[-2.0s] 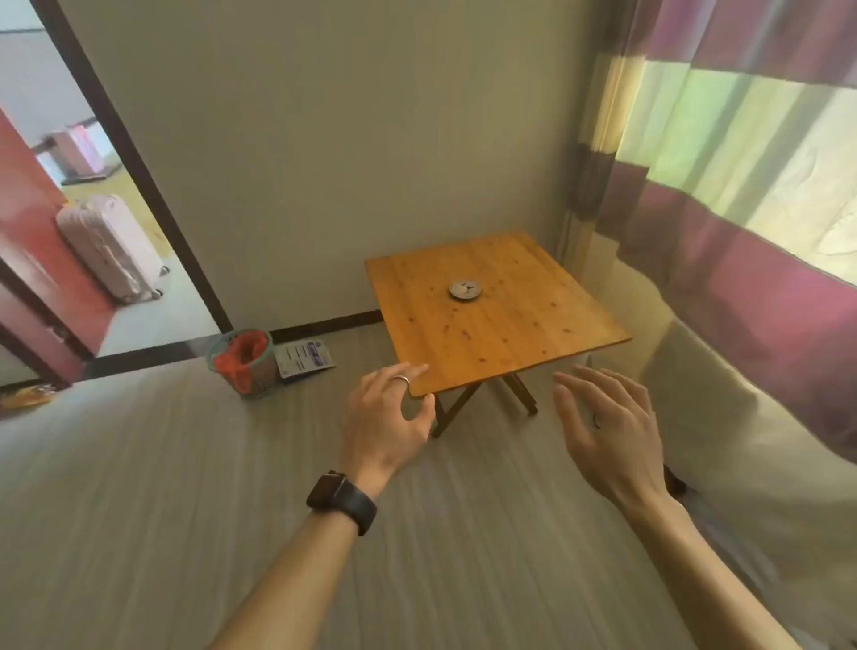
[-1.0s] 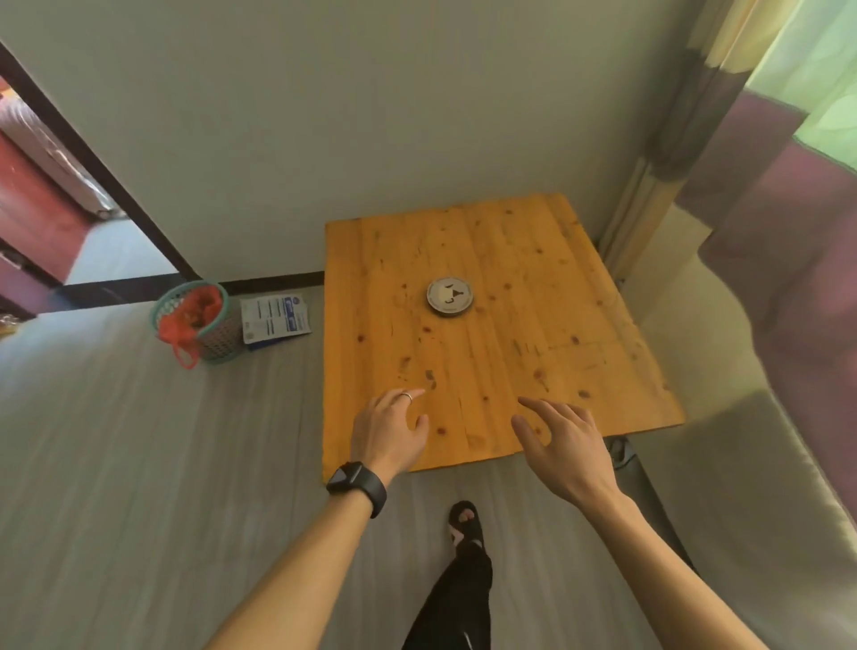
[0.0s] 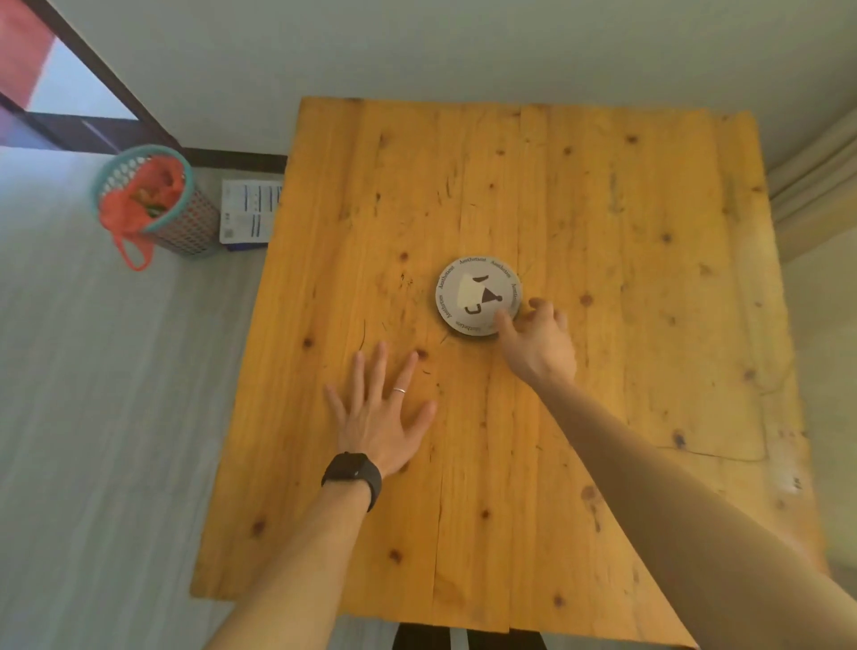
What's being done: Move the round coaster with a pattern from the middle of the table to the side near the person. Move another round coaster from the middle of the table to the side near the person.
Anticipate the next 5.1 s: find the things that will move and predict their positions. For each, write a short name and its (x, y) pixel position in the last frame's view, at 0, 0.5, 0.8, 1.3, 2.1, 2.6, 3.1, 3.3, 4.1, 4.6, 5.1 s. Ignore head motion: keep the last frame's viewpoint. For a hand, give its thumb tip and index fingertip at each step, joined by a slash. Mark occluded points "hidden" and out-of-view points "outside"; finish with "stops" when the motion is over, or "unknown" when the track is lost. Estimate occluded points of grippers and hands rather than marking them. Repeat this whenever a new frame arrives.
light gray round coaster with cream teapot design: (478, 295) (472, 293) (494, 414) (499, 513) (489, 510) (503, 509) stops
left hand: (430, 399)/(407, 351) (430, 400)/(406, 352) (429, 377)/(414, 355) (453, 502)/(451, 498) (454, 509)/(444, 507) (470, 510)/(460, 504) (471, 530)/(464, 511) (522, 535)/(513, 505) outside (794, 378)/(740, 352) (563, 353)/(515, 354)
right hand: (500, 306)/(532, 303) (499, 305)/(510, 291) (525, 383)/(516, 366) (531, 515)/(544, 499) (540, 509)/(535, 482) (553, 511)/(549, 489) (573, 535)/(578, 520) (716, 625)/(713, 600) outside outside (529, 276)/(515, 241)

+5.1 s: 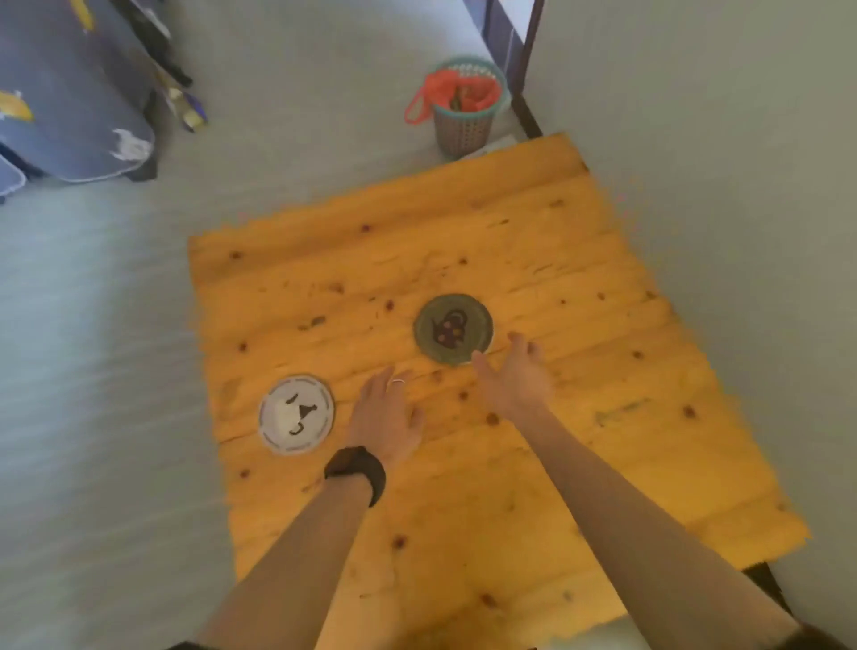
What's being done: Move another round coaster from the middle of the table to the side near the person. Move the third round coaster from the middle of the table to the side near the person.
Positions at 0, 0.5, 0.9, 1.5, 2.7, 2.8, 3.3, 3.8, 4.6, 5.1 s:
green round coaster with dotted teapot design: (453, 328) (453, 328) (453, 329) (517, 526) (510, 550) stops
brown round coaster with steaming cup design: hidden hidden hidden (456, 332) (456, 332) (456, 332) (456, 332) (456, 332) (536, 366) outside
left hand: (420, 404)/(408, 370) (431, 438)/(408, 390) (429, 439)/(406, 390) (476, 540)/(457, 520) (475, 566)/(470, 569) (473, 566)/(471, 570) (471, 562)/(466, 561) (452, 398)/(425, 371) (505, 348)/(478, 337) outside
right hand: (474, 352)/(509, 336) (464, 344)/(495, 320) (468, 344)/(490, 328) (546, 514)/(545, 501) (536, 535)/(535, 512) (536, 535)/(535, 512) (537, 534)/(534, 512) (491, 361)/(502, 339) (568, 356)/(568, 341) outside

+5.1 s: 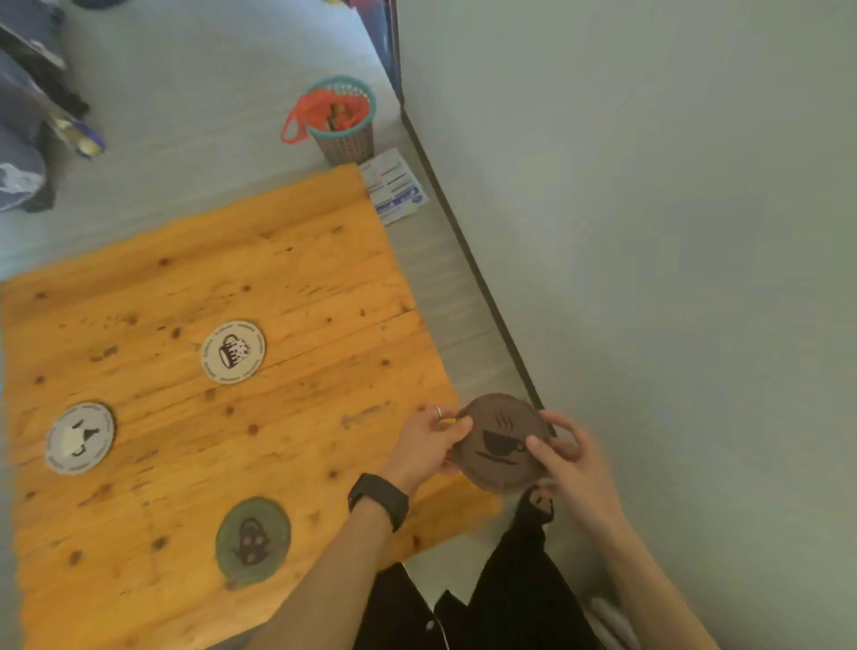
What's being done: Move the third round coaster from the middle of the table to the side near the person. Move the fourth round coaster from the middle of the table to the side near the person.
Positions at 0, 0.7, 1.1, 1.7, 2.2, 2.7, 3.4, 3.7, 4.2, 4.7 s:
brown round coaster with steaming cup design: (501, 442) (429, 319) (352, 325) (357, 334) (369, 329) stops
cream round coaster with spotted mug design: (233, 351) (233, 351) (233, 351) (233, 351) (233, 351) (233, 351) (233, 351) (235, 353) (266, 264) (249, 213)
left hand: (471, 417)/(470, 417) (405, 326)/(396, 326) (346, 372)/(322, 379) (384, 340)/(352, 369) (397, 339)/(367, 361) (403, 347)/(364, 359) (296, 362)/(255, 380) (304, 375)/(263, 385) (239, 297)/(245, 316) (252, 236)/(253, 256)
right hand: (527, 438)/(535, 414) (438, 299)/(433, 280) (342, 307)/(333, 304) (347, 319)/(336, 319) (360, 307)/(343, 312) (362, 307)/(352, 306) (248, 339)/(235, 312) (250, 333)/(230, 320) (279, 249)/(264, 246) (252, 194)/(235, 198)

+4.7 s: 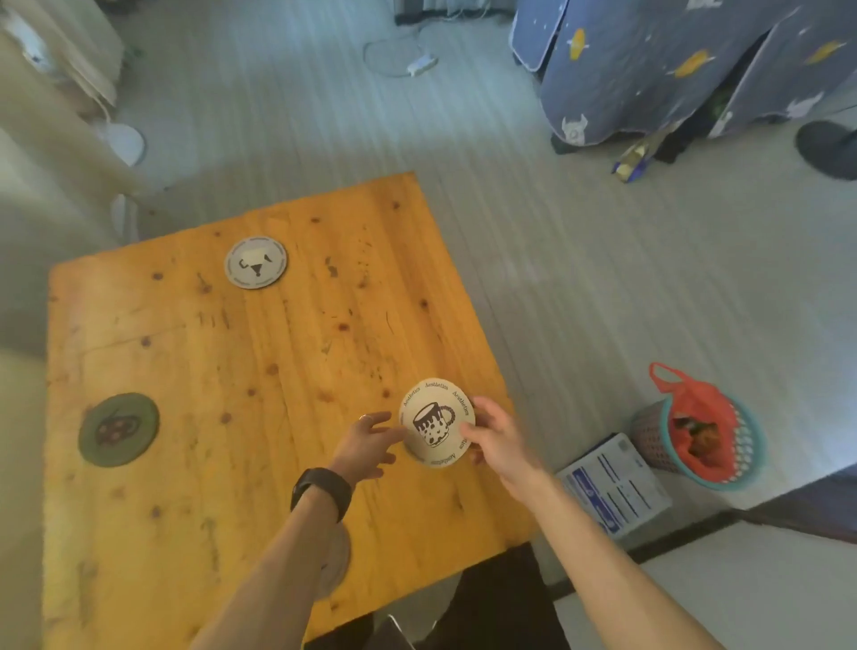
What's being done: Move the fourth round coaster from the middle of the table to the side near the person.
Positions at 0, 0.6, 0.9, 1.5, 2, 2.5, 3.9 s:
cream round coaster with spotted mug design: (437, 422) (460, 375) (431, 363) (422, 347) (421, 342) stops
left hand: (407, 427)/(395, 420) (447, 393)/(440, 406) (430, 400)/(423, 406) (456, 355)/(423, 384) (451, 348)/(415, 381) (455, 349)/(417, 380) (424, 379)/(399, 406)
right hand: (460, 425)/(460, 401) (468, 351)/(460, 343) (430, 340)/(426, 337) (420, 328)/(422, 322) (433, 327)/(403, 316) (442, 327)/(407, 314) (447, 324)/(403, 315)

